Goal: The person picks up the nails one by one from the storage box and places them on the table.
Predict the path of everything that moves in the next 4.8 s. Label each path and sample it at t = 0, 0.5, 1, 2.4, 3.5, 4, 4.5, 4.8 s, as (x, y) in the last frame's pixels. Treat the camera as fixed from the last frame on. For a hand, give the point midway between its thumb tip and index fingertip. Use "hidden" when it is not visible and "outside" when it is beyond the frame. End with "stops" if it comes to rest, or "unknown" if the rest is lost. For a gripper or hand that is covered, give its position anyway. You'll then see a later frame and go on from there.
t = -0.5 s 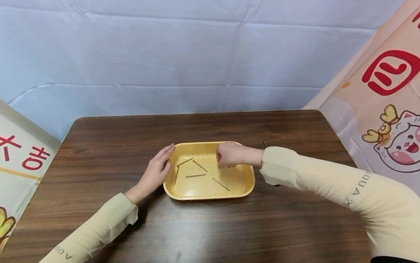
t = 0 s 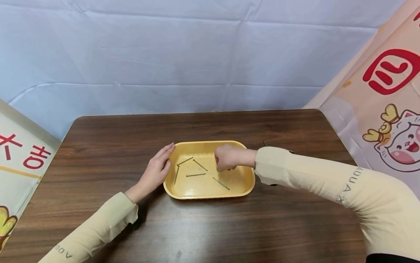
metal nail: (221, 183) (221, 183) (221, 183) (222, 185) (219, 178) (214, 167) (208, 156) hidden
right hand: (227, 168) (226, 169) (225, 168) (223, 177) (219, 174) (217, 166) (218, 159) (220, 155)

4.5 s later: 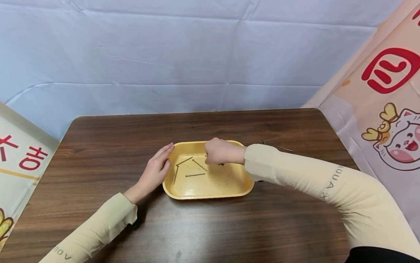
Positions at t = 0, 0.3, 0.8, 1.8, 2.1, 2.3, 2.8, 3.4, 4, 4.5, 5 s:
metal nail: (207, 156) hidden hidden (224, 140) (229, 139) (233, 139) (242, 138) (253, 140) (263, 143) (271, 145) (279, 150)
right hand: (218, 159) (219, 155) (221, 150) (231, 142) (236, 142) (239, 142) (249, 141) (261, 141) (268, 143) (278, 146) (285, 151)

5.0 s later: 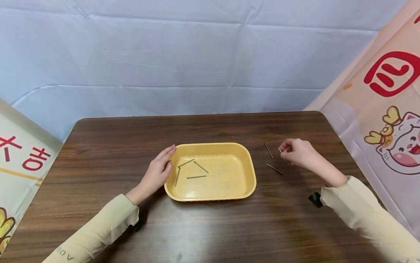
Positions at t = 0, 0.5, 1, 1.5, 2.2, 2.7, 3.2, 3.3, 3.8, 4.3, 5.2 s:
metal nail: (281, 152) (288, 157) (291, 163) (293, 167) (294, 171) stops
right hand: (287, 153) (291, 157) (293, 160) (295, 164) (297, 168) (297, 164) (293, 157) (292, 156) (286, 154) (279, 150) (263, 145)

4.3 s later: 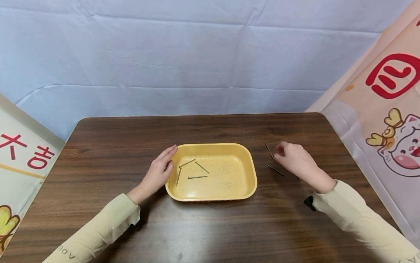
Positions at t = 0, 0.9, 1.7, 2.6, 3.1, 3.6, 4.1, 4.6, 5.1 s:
right hand: (280, 151) (264, 146) (249, 154) stops

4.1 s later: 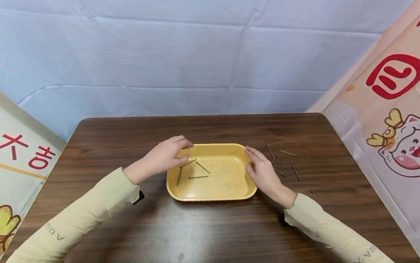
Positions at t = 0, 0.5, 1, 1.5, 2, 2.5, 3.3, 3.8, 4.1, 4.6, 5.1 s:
left hand: (195, 152) (202, 153) (206, 153) (207, 158) (207, 162) (208, 167) (209, 165) (210, 170) (210, 171) stops

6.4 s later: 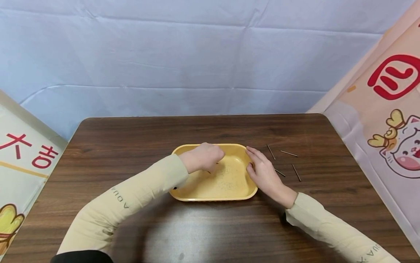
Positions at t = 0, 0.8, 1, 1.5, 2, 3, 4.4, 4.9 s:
metal nail: hidden hidden hidden (214, 149) (206, 144) (186, 136) (164, 132) (160, 134)
left hand: (217, 162) (221, 154) (220, 152) (214, 148) (205, 144) (190, 136) (169, 132) (164, 135)

